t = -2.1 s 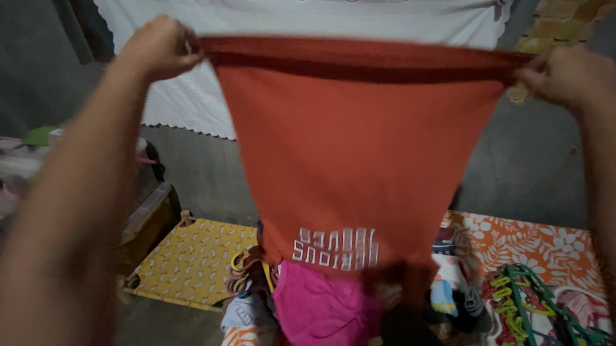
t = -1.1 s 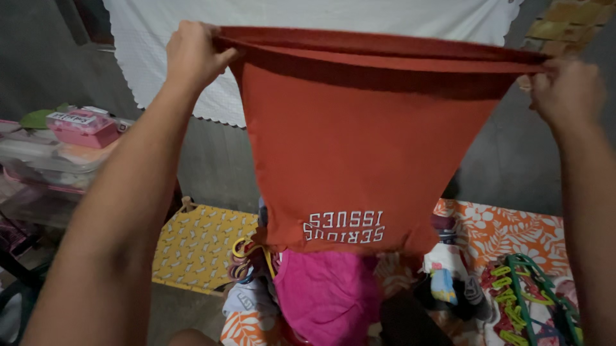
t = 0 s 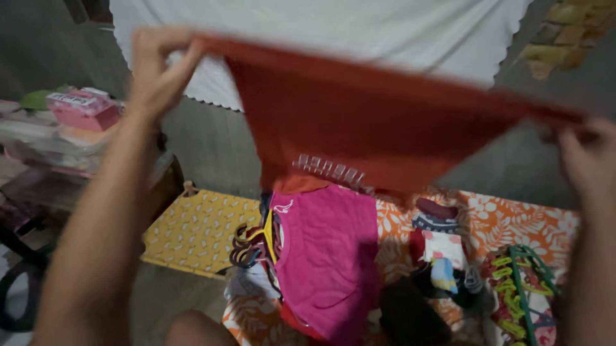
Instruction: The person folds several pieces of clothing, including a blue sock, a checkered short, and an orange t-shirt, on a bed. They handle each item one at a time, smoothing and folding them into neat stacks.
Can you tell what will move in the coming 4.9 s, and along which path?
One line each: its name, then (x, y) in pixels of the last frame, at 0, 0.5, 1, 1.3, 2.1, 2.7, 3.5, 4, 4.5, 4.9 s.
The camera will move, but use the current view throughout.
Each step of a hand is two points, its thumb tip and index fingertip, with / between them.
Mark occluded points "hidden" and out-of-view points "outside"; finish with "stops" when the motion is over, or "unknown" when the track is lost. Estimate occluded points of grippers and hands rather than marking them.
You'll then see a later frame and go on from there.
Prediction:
orange t-shirt with white lettering: (361, 120) (313, 252) (335, 192) (323, 210) (350, 128) (362, 153) (354, 168) (345, 168) (309, 120) (314, 225)
left hand: (202, 46)/(207, 43) (198, 329)/(198, 323) (238, 152)/(253, 157) (256, 210)/(257, 223) (241, 48)/(256, 51) (233, 45)/(230, 40) (239, 106)/(241, 89) (239, 94)/(241, 97) (261, 143)/(264, 139) (359, 292)/(355, 293)
right hand: (560, 127)/(555, 132) (454, 301)/(432, 272) (435, 191)/(421, 188) (409, 244)/(397, 245) (492, 104)/(495, 92) (518, 95)/(521, 75) (501, 141)/(500, 121) (471, 120)/(473, 117) (408, 82)/(404, 82) (363, 182)/(359, 182)

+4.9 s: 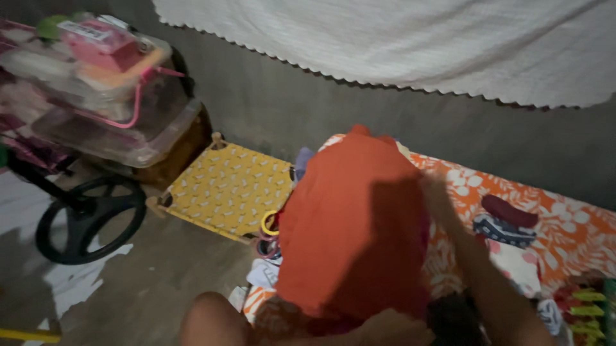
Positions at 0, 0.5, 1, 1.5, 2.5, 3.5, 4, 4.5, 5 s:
orange t-shirt with white lettering: (354, 226) (358, 225) (358, 233) (354, 237) (351, 255) (354, 245) (370, 192) stops
left hand: (403, 334)/(398, 332) outside (279, 286)/(274, 267) (282, 285)/(284, 281) (247, 338)/(244, 323) (248, 330)/(246, 325) (305, 144)/(330, 157) (313, 183)/(317, 189) (314, 197)/(312, 203)
right hand: (422, 175)/(417, 174) (373, 305)/(373, 272) outside/(383, 321) outside/(323, 333) outside outside/(388, 319) (447, 223)/(441, 219) (424, 238)/(417, 234) (435, 236)/(428, 237)

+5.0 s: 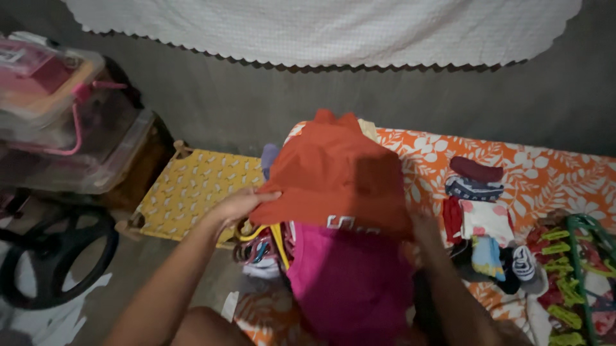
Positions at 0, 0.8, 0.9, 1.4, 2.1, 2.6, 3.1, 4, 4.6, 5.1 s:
orange t-shirt with white lettering: (335, 178) (335, 206) (337, 205) (336, 205) (336, 205) (335, 198) (336, 205) (336, 209) (338, 200) (333, 210)
left hand: (280, 197)/(281, 202) (268, 231)/(258, 249) (267, 235)/(258, 245) (285, 183)/(278, 184) (282, 172)/(277, 177) (261, 237)/(265, 233) (272, 219)/(261, 218) (268, 207)/(265, 202) (309, 183)/(291, 163) (299, 137)/(291, 143)
right hand: (408, 209)/(402, 211) (401, 241)/(405, 246) (402, 238)/(405, 240) (358, 188)/(356, 178) (331, 191)/(348, 191) (347, 254)/(332, 245) (361, 229)/(364, 221) (340, 240)/(352, 215) (371, 206)/(379, 193) (400, 177)/(400, 182)

